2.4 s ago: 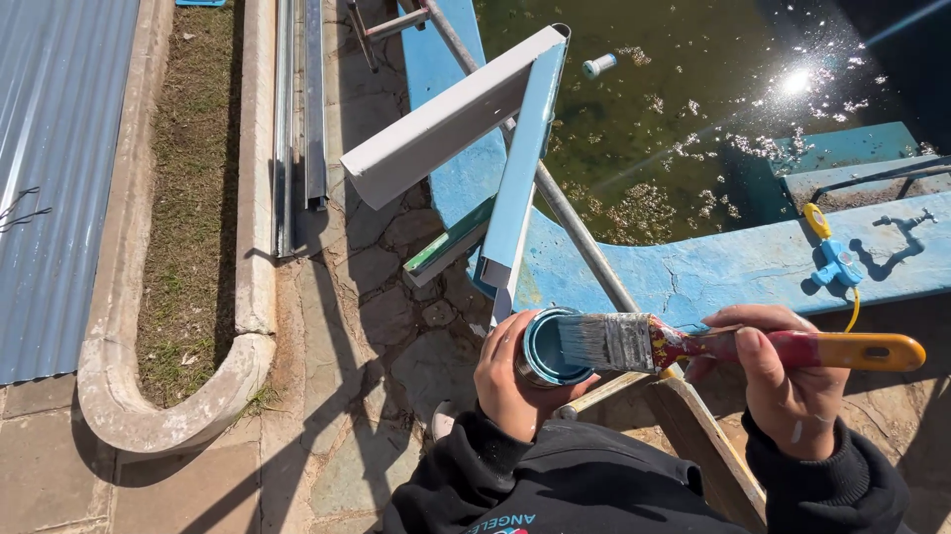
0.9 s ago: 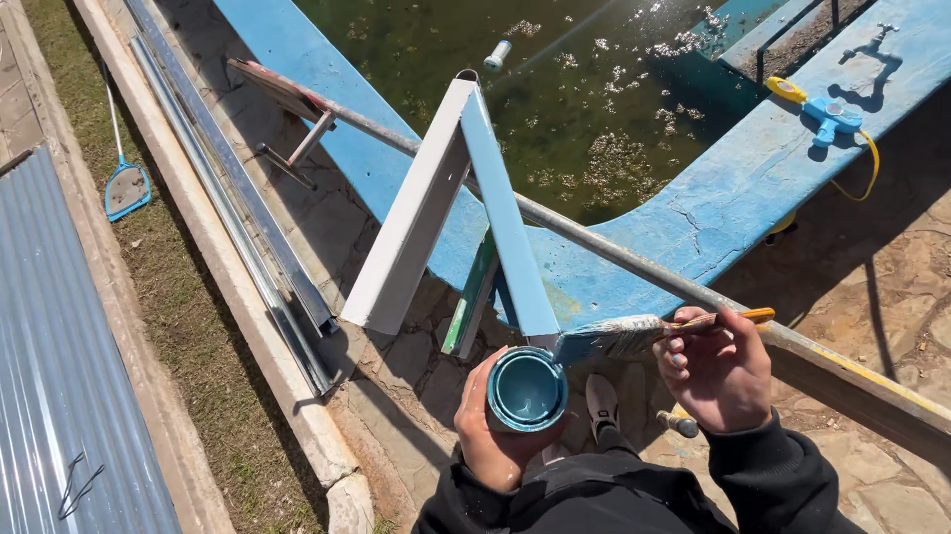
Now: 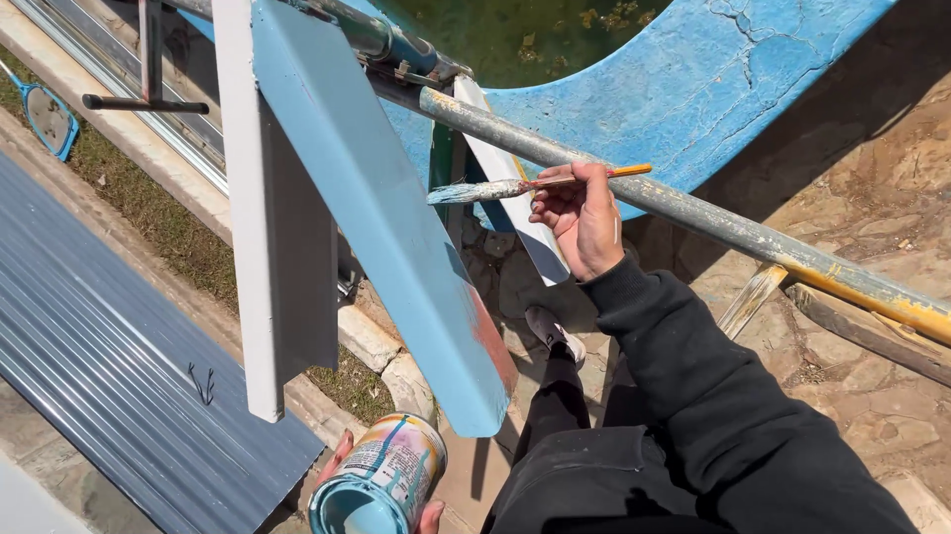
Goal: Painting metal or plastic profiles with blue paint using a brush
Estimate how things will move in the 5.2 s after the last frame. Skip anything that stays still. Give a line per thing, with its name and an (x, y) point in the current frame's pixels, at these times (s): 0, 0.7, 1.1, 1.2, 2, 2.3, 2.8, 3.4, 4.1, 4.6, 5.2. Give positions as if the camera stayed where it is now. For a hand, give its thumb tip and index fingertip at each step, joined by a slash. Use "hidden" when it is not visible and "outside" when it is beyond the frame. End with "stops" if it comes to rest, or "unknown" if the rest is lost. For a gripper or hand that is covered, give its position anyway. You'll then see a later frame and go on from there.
open can of blue paint: (380, 478) (364, 467) (349, 488) (347, 492) (350, 484) (347, 490) (347, 512) (348, 520) (351, 516) (352, 509) (350, 503)
paintbrush with red and yellow handle: (535, 184) (547, 283) (596, 335) (558, 310) (588, 322) (575, 366) (563, 332) (561, 304) (540, 274) (601, 364) (613, 371)
left hand: (433, 498)/(331, 449) (428, 491)/(325, 443) (424, 516)/(316, 462) (427, 521)/(316, 468) (442, 516)/(331, 457) (431, 523)/(323, 463) outside/(305, 479) outside/(307, 490) (398, 531)/(313, 489) (397, 516)/(317, 482) (395, 518)/(309, 495)
right hand: (574, 166)/(543, 178) (577, 272)/(557, 277) (610, 286)/(596, 315) (565, 258)/(560, 293) (632, 299)/(596, 312) (610, 350)/(579, 357) (564, 269)/(565, 311) (573, 249)/(563, 293) (566, 221)/(551, 260) (639, 325)/(607, 355) (650, 331)/(615, 358)

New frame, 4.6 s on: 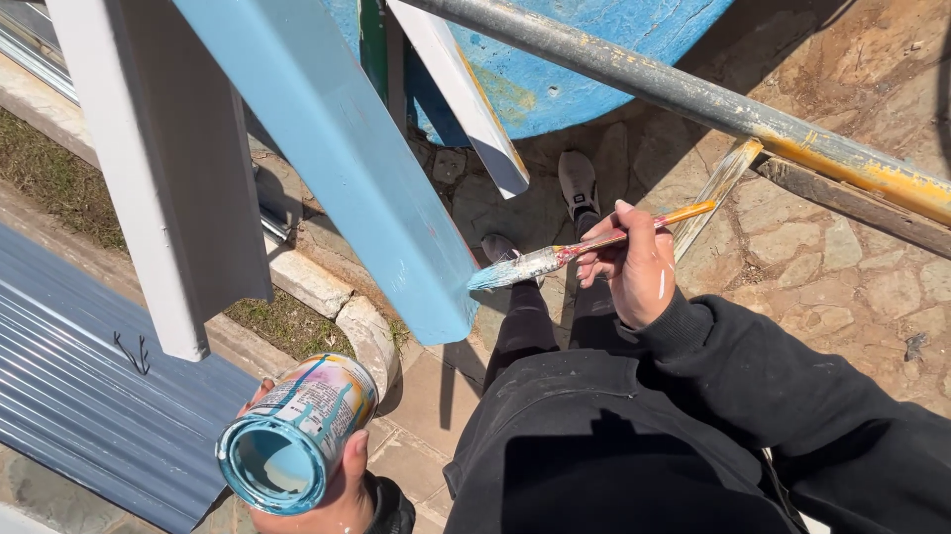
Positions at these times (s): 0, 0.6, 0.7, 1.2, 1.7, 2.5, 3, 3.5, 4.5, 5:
open can of blue paint: (297, 433) (294, 427) (295, 427) (286, 437) (286, 433) (292, 435) (287, 450) (293, 446) (290, 441) (291, 436)
paintbrush with red and yellow handle: (576, 249) (590, 255) (555, 193) (584, 229) (602, 257) (524, 132) (551, 181) (527, 133) (487, 128) (501, 109)
left hand: (354, 433)/(249, 410) (353, 436)/(239, 425) (359, 438)/(239, 448) (344, 443)/(236, 419) (349, 442)/(224, 453) (354, 443)/(230, 449) (348, 453)/(231, 448) (351, 446)/(240, 427) (352, 445)/(232, 427) unknown
right hand: (618, 199)/(583, 239) (630, 204)/(591, 241) (608, 166)/(565, 191) (630, 192)/(587, 221) (645, 215)/(605, 245) (587, 97)/(537, 127) (597, 132)/(552, 165) (572, 94)/(529, 120) (489, 64)/(481, 116) outside

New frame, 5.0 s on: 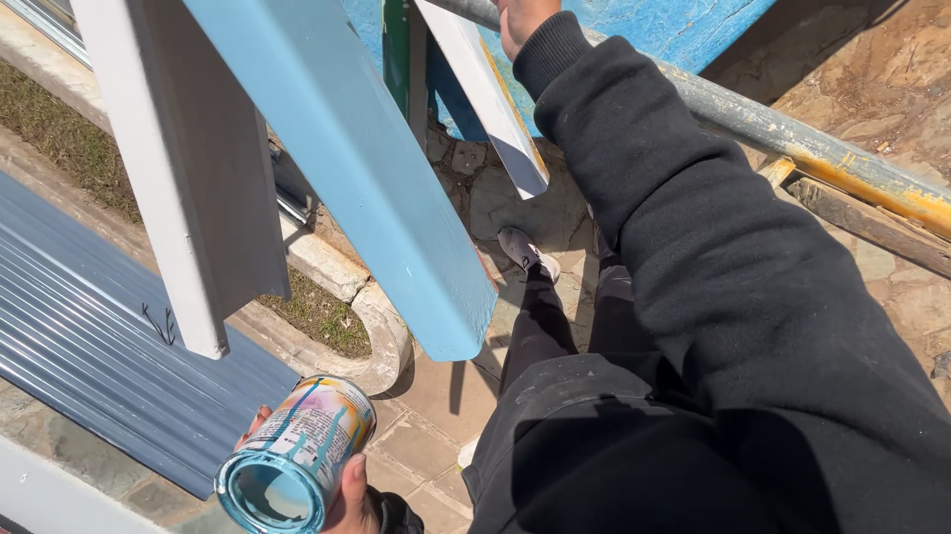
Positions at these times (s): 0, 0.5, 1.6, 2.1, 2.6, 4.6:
open can of blue paint: (307, 458) (308, 454) (308, 475) (302, 480) (296, 484) hidden
paintbrush with red and yellow handle: (528, 125) (545, 105) (606, 232) (565, 195) (554, 201) (579, 228)
right hand: outside (587, 70)/(551, 99) (619, 174)/(603, 221) (562, 134)/(554, 186) (549, 144)/(545, 192) (596, 178)/(581, 210)

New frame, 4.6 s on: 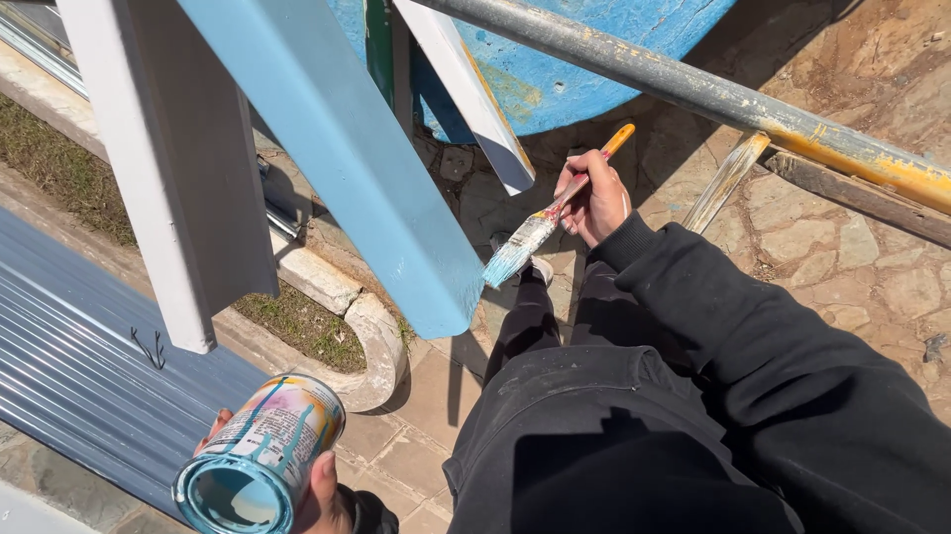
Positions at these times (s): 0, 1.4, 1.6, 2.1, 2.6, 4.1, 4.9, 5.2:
open can of blue paint: hidden (263, 466) (262, 463) (268, 475) (293, 498) (215, 525) stops
paintbrush with red and yellow handle: (556, 208) (584, 240) (567, 246) (573, 231) (634, 329) (419, 460) (408, 461) (404, 466)
right hand: (569, 158)/(557, 191) (611, 195)/(589, 228) (594, 198)/(575, 232) (596, 202)/(581, 226) (698, 356)/(686, 335) (424, 478)/(421, 459) (410, 473)/(415, 459) (405, 475)/(407, 460)

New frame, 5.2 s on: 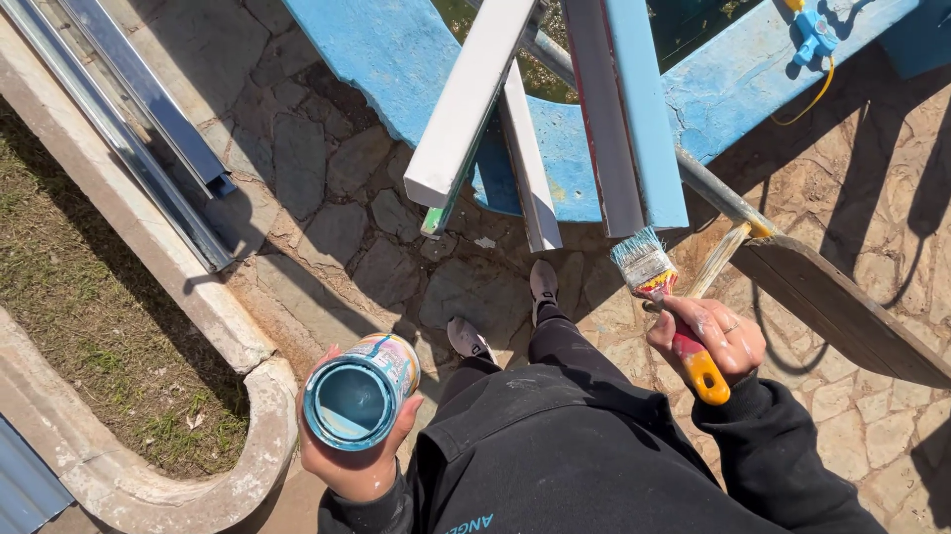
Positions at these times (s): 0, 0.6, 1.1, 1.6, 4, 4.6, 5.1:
open can of blue paint: (361, 392) (383, 381) (398, 366) (405, 374) hidden hidden (510, 334)
paintbrush with red and yellow handle: (664, 298) (674, 296) (671, 280) (743, 269) outside outside outside
left hand: (415, 392)/(326, 365) (439, 383)/(351, 357) (455, 373)/(365, 343) (463, 377)/(364, 354) unknown
right hand: (673, 301)/(666, 294) (681, 297)/(673, 292) (676, 296)/(672, 289) (797, 252)/(748, 267) outside outside outside

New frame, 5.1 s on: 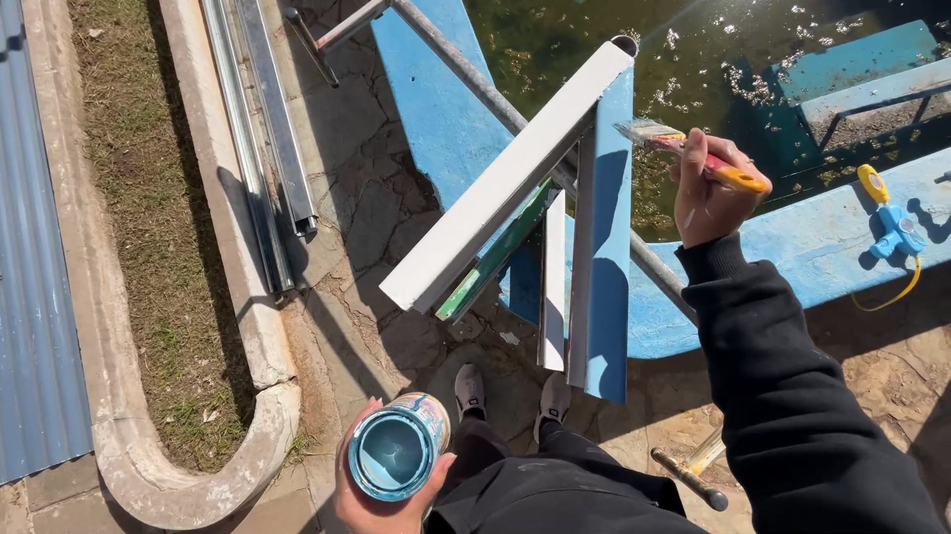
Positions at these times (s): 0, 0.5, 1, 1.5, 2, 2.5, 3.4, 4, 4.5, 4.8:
open can of blue paint: (398, 445) (306, 361) (302, 340) (312, 314) (288, 332) (304, 317) (371, 332) (422, 327) (460, 331) (477, 336)
paintbrush with red and yellow handle: (681, 148) (659, 307) (645, 89) (658, 418) (588, 297) (591, 345) (644, 491) (655, 426) (678, 440) (689, 457)
left hand: (453, 453)/(370, 415) (352, 376)/(284, 330) (349, 358)/(283, 304) (355, 341)/(298, 279) (329, 352)/(278, 299) (343, 344)/(297, 282) (407, 367)/(370, 290) (455, 368)/(424, 283) (490, 374)/(464, 288) (505, 380)/(479, 294)
right hand: (695, 135)/(681, 150) (684, 293)/(673, 299) (648, 74)/(654, 93) (677, 414)/(670, 405) (582, 288)/(593, 287) (583, 354)/(594, 350) (674, 514)/(654, 497) (680, 449)/(660, 434) (725, 460)/(683, 446) (734, 489)/(686, 466)

